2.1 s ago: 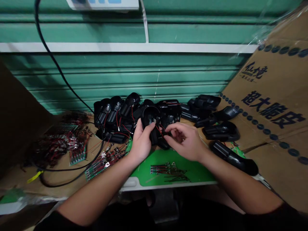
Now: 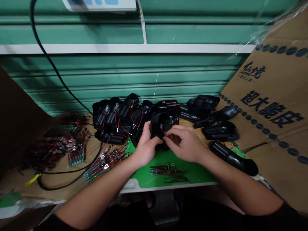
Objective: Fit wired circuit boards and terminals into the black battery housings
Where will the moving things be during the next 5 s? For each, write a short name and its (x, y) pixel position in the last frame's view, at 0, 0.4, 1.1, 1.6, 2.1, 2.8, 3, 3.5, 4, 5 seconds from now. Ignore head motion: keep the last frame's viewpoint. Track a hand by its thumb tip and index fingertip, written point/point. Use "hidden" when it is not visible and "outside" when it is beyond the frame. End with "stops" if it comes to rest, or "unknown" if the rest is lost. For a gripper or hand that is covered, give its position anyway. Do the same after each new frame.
left hand: (161, 140)/(158, 125) (162, 139)/(160, 125) (169, 137)/(166, 129) (169, 136)/(165, 127) (167, 135)/(166, 128) (163, 135)/(164, 126) (163, 135)/(164, 126) (165, 134)/(163, 126) (164, 135)/(163, 126) (169, 135)/(164, 129)
right hand: (166, 138)/(165, 139) (166, 139)/(167, 141) (168, 133)/(167, 134) (169, 132)/(168, 133) (169, 133)/(167, 133) (167, 136)/(166, 135) (167, 135)/(167, 135) (168, 135)/(165, 133) (168, 135)/(165, 134) (168, 136)/(164, 136)

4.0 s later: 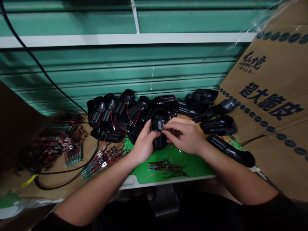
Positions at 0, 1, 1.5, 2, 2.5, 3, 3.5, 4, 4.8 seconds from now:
right hand: (164, 131)/(162, 130) (165, 132)/(161, 133) (165, 133)/(161, 132) (164, 132)/(161, 135) (158, 133)/(163, 131) (157, 137)/(160, 138) stops

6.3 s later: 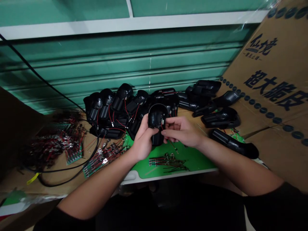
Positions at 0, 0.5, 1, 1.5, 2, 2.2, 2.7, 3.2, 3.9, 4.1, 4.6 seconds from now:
left hand: (160, 130)/(158, 117) (163, 131)/(158, 119) (161, 129)/(158, 118) (160, 128)/(159, 117) (161, 127)/(160, 120) (161, 127)/(160, 121) (165, 129)/(160, 123) (164, 130)/(161, 119) (159, 140)/(157, 116) (159, 141)/(157, 117) (157, 141)/(150, 113)
right hand: (158, 137)/(162, 133) (157, 133)/(160, 132) (157, 134)/(163, 133) (156, 133)/(164, 134) (156, 134)/(164, 135) (157, 134)/(163, 134) (159, 134)/(164, 136) (158, 133)/(164, 136) (160, 132)/(161, 129) (162, 132)/(161, 130) (161, 133)/(166, 124)

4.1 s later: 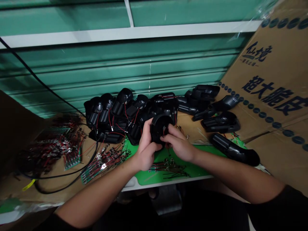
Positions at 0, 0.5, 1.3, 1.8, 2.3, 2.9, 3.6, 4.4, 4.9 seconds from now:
black battery housing: (160, 130) (150, 125) (154, 127) (155, 128) (155, 128) (149, 123) (153, 128) (167, 115) (157, 97)
circuit board with red wires and terminals: (164, 131) (157, 126) (159, 126) (159, 127) (159, 127) (156, 127) (160, 130) (174, 124) (167, 108)
left hand: (159, 146)/(157, 122) (157, 146)/(150, 117) (157, 146)/(152, 116) (159, 147)/(153, 116) (159, 148)/(153, 116) (156, 128)/(151, 119) (158, 131)/(156, 121) (160, 128)/(156, 119) (165, 143)/(167, 144)
right hand: (162, 137)/(161, 135) (161, 138)/(165, 129) (151, 169)/(161, 160) (151, 169)/(163, 162) (150, 171)/(161, 162) (169, 134)/(174, 144) (161, 126)/(161, 127) (172, 110)/(175, 119) (168, 93)/(170, 102)

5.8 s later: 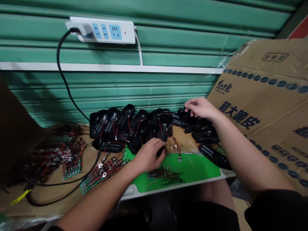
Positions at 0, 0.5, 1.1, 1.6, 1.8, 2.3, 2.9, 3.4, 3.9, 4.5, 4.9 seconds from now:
black battery housing: (214, 157) (214, 154) (213, 156) (176, 143) (165, 140) (157, 134) (153, 133) (145, 128) (148, 128) stops
circuit board with red wires and terminals: (179, 151) (179, 151) (179, 151) (179, 151) (179, 151) (180, 152) (198, 145) (164, 125) (165, 123) (165, 129) (164, 131)
left hand: (165, 150)/(167, 147) (165, 151)/(168, 146) (165, 148)/(167, 146) (168, 144)/(171, 153) (164, 135)/(167, 139) (168, 144)/(163, 137) (167, 142)/(162, 138) (159, 133)/(157, 133) (163, 137)/(159, 136) (158, 139)/(154, 142) (158, 140)/(154, 142)
right hand: (185, 106)/(184, 108) (214, 160)/(216, 154) (211, 158)/(212, 156) (175, 147)/(179, 147) (170, 162)/(172, 150) (186, 158)/(185, 157) (186, 147)/(190, 144) (157, 135)/(158, 130) (159, 133)/(163, 134) (157, 138)/(160, 140) (158, 138)/(159, 144)

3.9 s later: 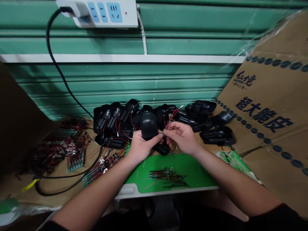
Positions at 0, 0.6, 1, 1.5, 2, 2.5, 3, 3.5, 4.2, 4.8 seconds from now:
black battery housing: (149, 126) (148, 127) (148, 128) (140, 124) (147, 126) (145, 125) (143, 124) (142, 124) stops
circuit board with red wires and terminals: (170, 121) (169, 127) (169, 129) (166, 123) (170, 126) (169, 125) (169, 124) (168, 122) (167, 118) (165, 118)
left hand: (166, 136)/(162, 135) (161, 138)/(157, 141) (160, 140)/(156, 141) (158, 131)/(155, 133) (163, 137)/(159, 139) (161, 134)/(158, 137) (159, 131)/(158, 132) (157, 130)/(156, 132) stops
right hand: (162, 131)/(167, 132) (160, 137)/(163, 139) (161, 137)/(162, 143) (165, 136)/(170, 142) (167, 132)/(168, 137) (171, 127)/(172, 131) (176, 131)/(173, 132) (178, 131)/(175, 137) (178, 136)/(177, 143) (175, 128)/(171, 127)

